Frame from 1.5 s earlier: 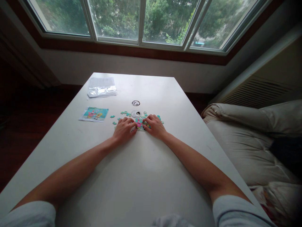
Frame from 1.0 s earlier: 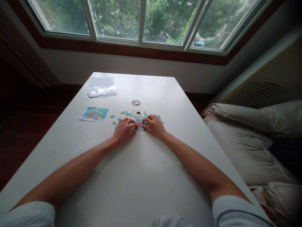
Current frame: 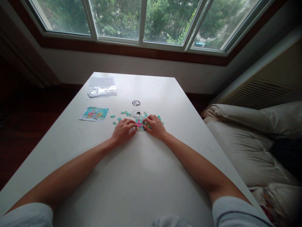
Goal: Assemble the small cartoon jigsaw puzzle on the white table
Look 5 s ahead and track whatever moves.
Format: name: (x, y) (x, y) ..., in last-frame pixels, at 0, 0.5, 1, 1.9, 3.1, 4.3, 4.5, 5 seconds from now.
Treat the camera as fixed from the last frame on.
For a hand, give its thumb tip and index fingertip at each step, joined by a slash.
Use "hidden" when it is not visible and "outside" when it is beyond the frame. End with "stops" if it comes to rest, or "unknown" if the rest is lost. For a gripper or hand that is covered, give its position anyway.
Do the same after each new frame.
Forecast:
right hand: (144, 126)/(143, 122) (144, 126)/(143, 122) (150, 120)/(149, 120) (146, 125)/(143, 124) (143, 128)/(139, 127) (144, 128)/(142, 125) stops

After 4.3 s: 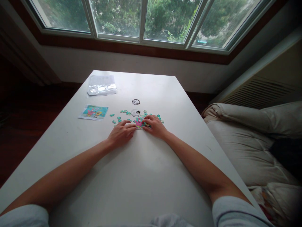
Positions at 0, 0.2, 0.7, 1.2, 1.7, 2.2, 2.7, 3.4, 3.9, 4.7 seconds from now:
small bunch of loose teal puzzle pieces: (159, 118) (159, 118) (159, 118) (159, 118) (159, 118) (159, 118) (159, 118) (159, 118) (159, 118) (152, 115)
left hand: (132, 132)/(138, 130) (133, 133)/(138, 130) (132, 131)/(137, 130) (132, 132)/(136, 131) (133, 129)/(135, 128) (133, 128)/(135, 127) (134, 128)/(135, 127) (135, 133)/(139, 132) (136, 135)/(139, 134) (129, 129)/(130, 119)
right hand: (143, 127)/(142, 124) (143, 127)/(141, 124) (144, 128)/(142, 123) (144, 127)/(142, 123) (143, 127)/(142, 124) (143, 128)/(141, 124) (143, 127)/(141, 123) (157, 115)/(154, 115) (160, 119)/(159, 115) (152, 119)/(151, 111)

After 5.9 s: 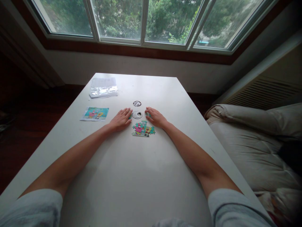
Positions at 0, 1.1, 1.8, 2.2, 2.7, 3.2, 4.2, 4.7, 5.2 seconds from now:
partly assembled cartoon puzzle: (143, 129) (145, 127) (148, 127) (150, 128) (152, 128) (150, 128) (150, 129) stops
left hand: (131, 120)/(132, 111) (144, 135)/(148, 129) (146, 136)/(150, 130) (146, 135)/(151, 129) (147, 139)/(151, 132) (144, 141)/(147, 131) (143, 139)/(147, 132) stops
right hand: (147, 117)/(145, 113) (151, 119)/(150, 116) (153, 116)/(152, 115) (154, 114)/(151, 114) (152, 114)/(152, 114) (152, 115)/(152, 115) (150, 116)/(149, 115) (144, 121)/(142, 121) (143, 121)/(141, 121)

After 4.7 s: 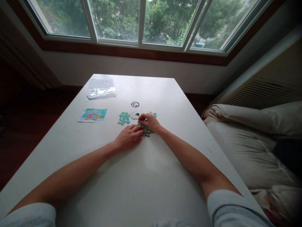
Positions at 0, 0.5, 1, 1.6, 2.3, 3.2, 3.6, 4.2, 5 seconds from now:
left hand: (141, 138)/(144, 133) (140, 138)/(144, 133) (140, 138)/(144, 133) (140, 138)/(144, 133) (140, 138)/(144, 133) (138, 134)/(139, 127) (138, 134)/(138, 127) (138, 133)/(140, 127) (139, 135)/(140, 129)
right hand: (141, 122)/(139, 121) (140, 122)/(138, 121) (144, 119)/(140, 120) (144, 122)/(140, 123) (143, 121)/(139, 122) (159, 114)/(156, 114) (157, 117)/(154, 116) (156, 117)/(156, 117) (146, 118)/(145, 117)

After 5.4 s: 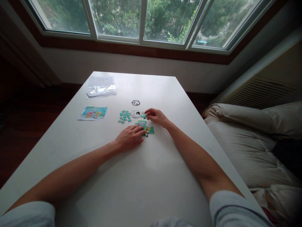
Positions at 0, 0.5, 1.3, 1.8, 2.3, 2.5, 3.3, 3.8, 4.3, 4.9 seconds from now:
left hand: (143, 140)/(146, 133) (142, 139)/(146, 134) (141, 138)/(144, 133) (142, 138)/(144, 136) (145, 150)/(148, 141) (145, 147)/(146, 141) (137, 151)/(141, 140) (137, 151)/(142, 140) (137, 150)/(142, 140) (133, 134)/(138, 129)
right hand: (146, 118)/(145, 114) (146, 117)/(145, 116) (147, 118)/(145, 117) (147, 119)/(145, 117) (145, 120)/(143, 118) (143, 122)/(141, 120) (138, 125)/(135, 124) (138, 124)/(136, 126) (139, 124)/(136, 125) (145, 126)/(144, 122)

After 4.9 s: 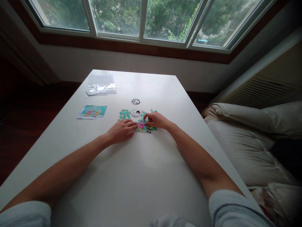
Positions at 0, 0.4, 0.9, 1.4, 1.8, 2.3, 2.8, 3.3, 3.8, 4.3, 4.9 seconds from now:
left hand: (133, 133)/(138, 128) (134, 133)/(139, 130) (135, 134)/(138, 133) (132, 126)/(135, 124) (129, 124)/(133, 120) (129, 124)/(130, 123) (125, 120)/(127, 119) (129, 124)/(132, 122) (128, 125)/(131, 123) (128, 124)/(131, 123) (130, 124)/(132, 123)

